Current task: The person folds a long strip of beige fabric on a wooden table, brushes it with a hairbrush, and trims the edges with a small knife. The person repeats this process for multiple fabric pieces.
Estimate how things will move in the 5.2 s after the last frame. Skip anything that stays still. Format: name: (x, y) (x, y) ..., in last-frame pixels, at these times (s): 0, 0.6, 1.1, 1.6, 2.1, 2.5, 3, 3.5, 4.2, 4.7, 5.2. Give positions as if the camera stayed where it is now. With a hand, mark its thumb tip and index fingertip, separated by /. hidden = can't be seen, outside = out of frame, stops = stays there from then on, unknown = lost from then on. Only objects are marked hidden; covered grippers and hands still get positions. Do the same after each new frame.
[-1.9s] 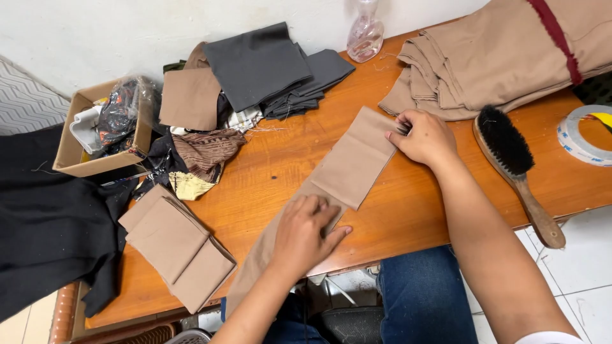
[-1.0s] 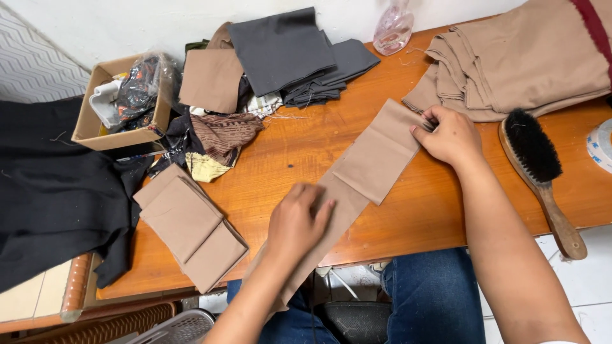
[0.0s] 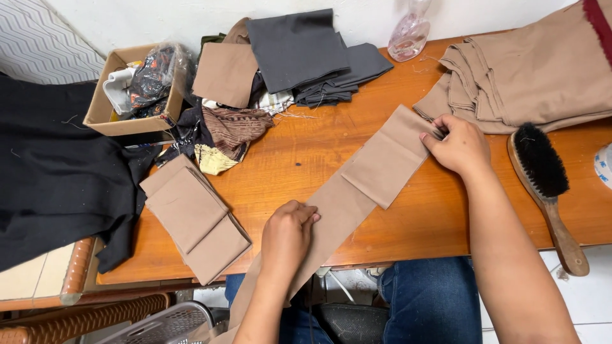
long beige fabric strip: (351, 194) (355, 198) (355, 198) (359, 200) (382, 158) (436, 177) (373, 202) (383, 206) (383, 204) (392, 201) (392, 203)
small black thread snips: (440, 132) (439, 130) (440, 130) (440, 129) (497, 118) (575, 90) (508, 138) (440, 187) (449, 176) (455, 168) (450, 158)
left hand: (316, 217)/(317, 214) (333, 224)/(330, 225) (360, 245)/(360, 244) (355, 259)/(345, 225) (350, 194)/(351, 164) (364, 248)/(387, 224) (342, 201)/(349, 203) (392, 269)/(359, 190) (384, 276)/(357, 210) (374, 277)/(361, 218) (367, 278)/(360, 218)
right hand: (425, 139)/(432, 130) (423, 136)/(433, 133) (423, 136)/(432, 133) (425, 136)/(435, 134) (480, 112)/(494, 109) (554, 84)/(568, 84) (398, 231)/(387, 227) (436, 230)/(396, 153) (434, 179)/(435, 155) (450, 171)/(449, 153) (456, 151)/(456, 160)

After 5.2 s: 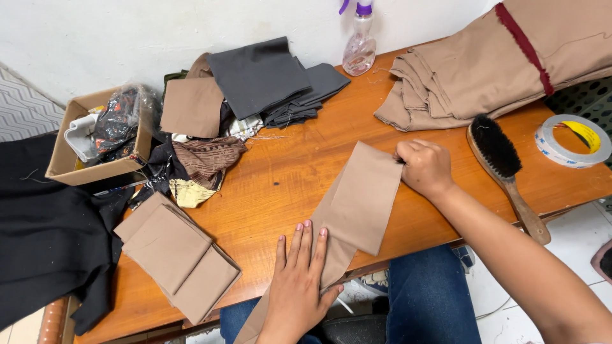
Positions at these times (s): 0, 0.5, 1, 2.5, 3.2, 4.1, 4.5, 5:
long beige fabric strip: (356, 210) (362, 200) (353, 191) (345, 189) (355, 211) (360, 208) (304, 188) (320, 194)
small black thread snips: (400, 161) (400, 157) (395, 158) (448, 159) stops
left hand: (344, 285)/(325, 229) (380, 237)/(331, 189) (354, 234)/(325, 185) (341, 246)/(328, 195) (257, 326)/(232, 314) unknown
right hand: (403, 154)/(405, 162) (401, 156)/(399, 157) (400, 161)/(381, 147) (395, 162)/(399, 160) (417, 133)/(427, 126) (447, 111)/(454, 106) (432, 66)/(438, 61) (424, 70)/(428, 67)

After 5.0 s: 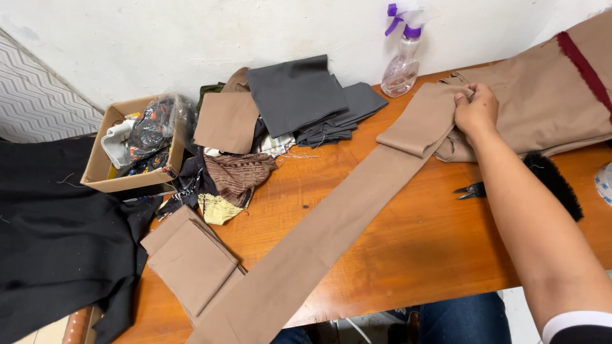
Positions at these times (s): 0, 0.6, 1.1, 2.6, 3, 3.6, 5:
long beige fabric strip: (339, 215) (351, 203) (354, 202) (358, 199) (345, 221) (332, 232) (330, 231)
wooden brush with black bristles: (557, 186) (557, 186) (492, 180) (360, 255) (375, 213) (376, 221) (370, 221)
left hand: (459, 166)/(456, 169) (406, 195)/(409, 170) (329, 261)/(307, 219) (325, 275)/(294, 228) (324, 274)/(295, 227) (308, 292)/(293, 265) (305, 289)/(282, 242)
right hand: (461, 93)/(466, 90) (557, 203)/(600, 181) (533, 233)/(519, 224) (404, 268)/(384, 255) (416, 244)/(403, 246) (415, 250)/(402, 243) (419, 247)/(406, 247)

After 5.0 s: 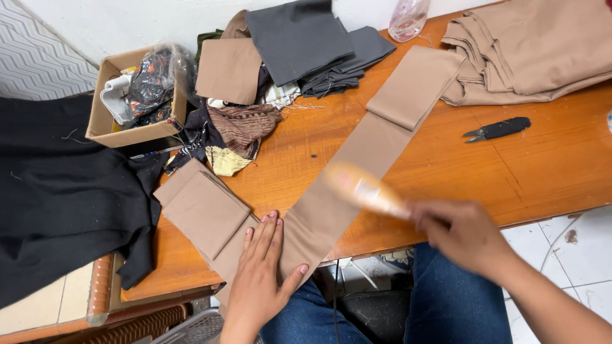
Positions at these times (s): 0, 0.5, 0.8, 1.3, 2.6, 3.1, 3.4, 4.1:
long beige fabric strip: (330, 205) (326, 209) (325, 212) (336, 196) (345, 194) (339, 194) (353, 181) (344, 194)
wooden brush with black bristles: (373, 194) (370, 193) (367, 184) (334, 307) (332, 319) (324, 337) (360, 223) (333, 246)
left hand: (305, 265)/(280, 218) (300, 276)/(276, 255) (252, 201)/(279, 179) (354, 153)/(346, 135) (381, 123)/(369, 128) (379, 126)/(371, 129) (380, 123)/(370, 124) (370, 131)/(367, 136)
right hand: (423, 219)/(410, 219) (418, 209)/(407, 199) (413, 206)/(403, 197) (391, 307)/(377, 300) (392, 310)/(366, 309) (378, 342)/(363, 333) (414, 257)/(399, 245) (380, 267)/(365, 264)

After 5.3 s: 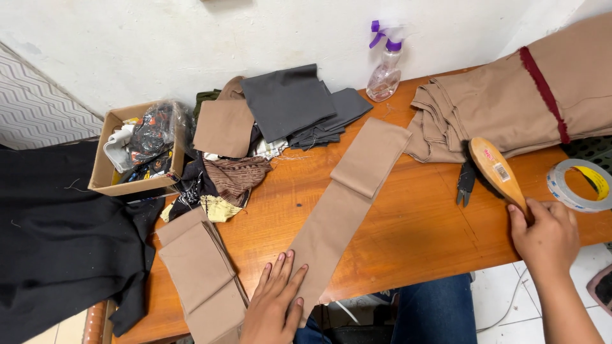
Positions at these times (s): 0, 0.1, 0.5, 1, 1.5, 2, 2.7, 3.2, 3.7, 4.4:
long beige fabric strip: (337, 218) (335, 219) (332, 218) (345, 218) (353, 226) (354, 232) (361, 226) (361, 221) (361, 218) (357, 224)
wooden brush with black bristles: (500, 175) (498, 172) (503, 182) (503, 182) (503, 182) (503, 182) (503, 182) (503, 171) (422, 155) (390, 184)
left hand: (300, 297)/(306, 263) (300, 296)/(306, 261) (296, 295)/(305, 261) (304, 287)/(305, 260) (321, 272)/(317, 244) (335, 269)/(315, 236) (325, 235)/(330, 229) (354, 277)/(345, 244) (365, 288)/(349, 244) (362, 287)/(347, 244)
right hand: (515, 209)/(525, 202) (504, 206)/(525, 190) (387, 141)/(399, 116) (410, 117)/(413, 107) (352, 279)/(353, 256) (405, 221)/(350, 179) (383, 176)/(380, 155) (509, 196)/(521, 174) (434, 176)/(432, 159) (405, 196)/(412, 204)

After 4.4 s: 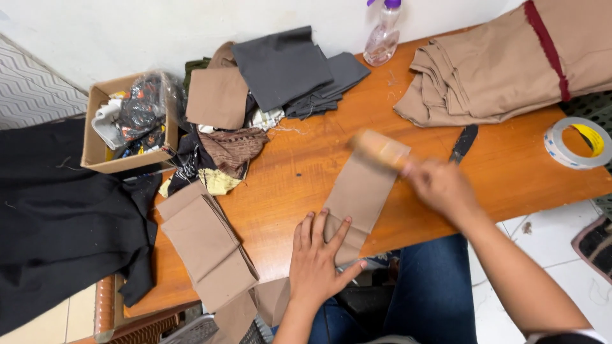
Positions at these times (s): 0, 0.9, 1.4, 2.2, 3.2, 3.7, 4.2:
long beige fabric strip: (359, 199) (367, 191) (367, 190) (371, 193) (361, 174) (367, 174) (367, 176)
wooden brush with black bristles: (392, 156) (505, 159) (511, 168) stops
small black thread snips: (464, 144) (464, 144) (464, 144) (464, 144) (468, 144) (442, 152) (415, 198)
left hand: (366, 262)/(349, 219) (368, 261)/(352, 218) (370, 262)/(357, 218) (369, 260)/(356, 217) (385, 198)/(383, 199) (374, 185)/(376, 183) (379, 188)/(382, 185)
right hand: (408, 168)/(414, 176) (498, 180)/(508, 172) (405, 169)/(401, 171) (434, 211)/(429, 213) (481, 159)/(461, 148) (440, 161)/(436, 150) (401, 200)/(402, 190)

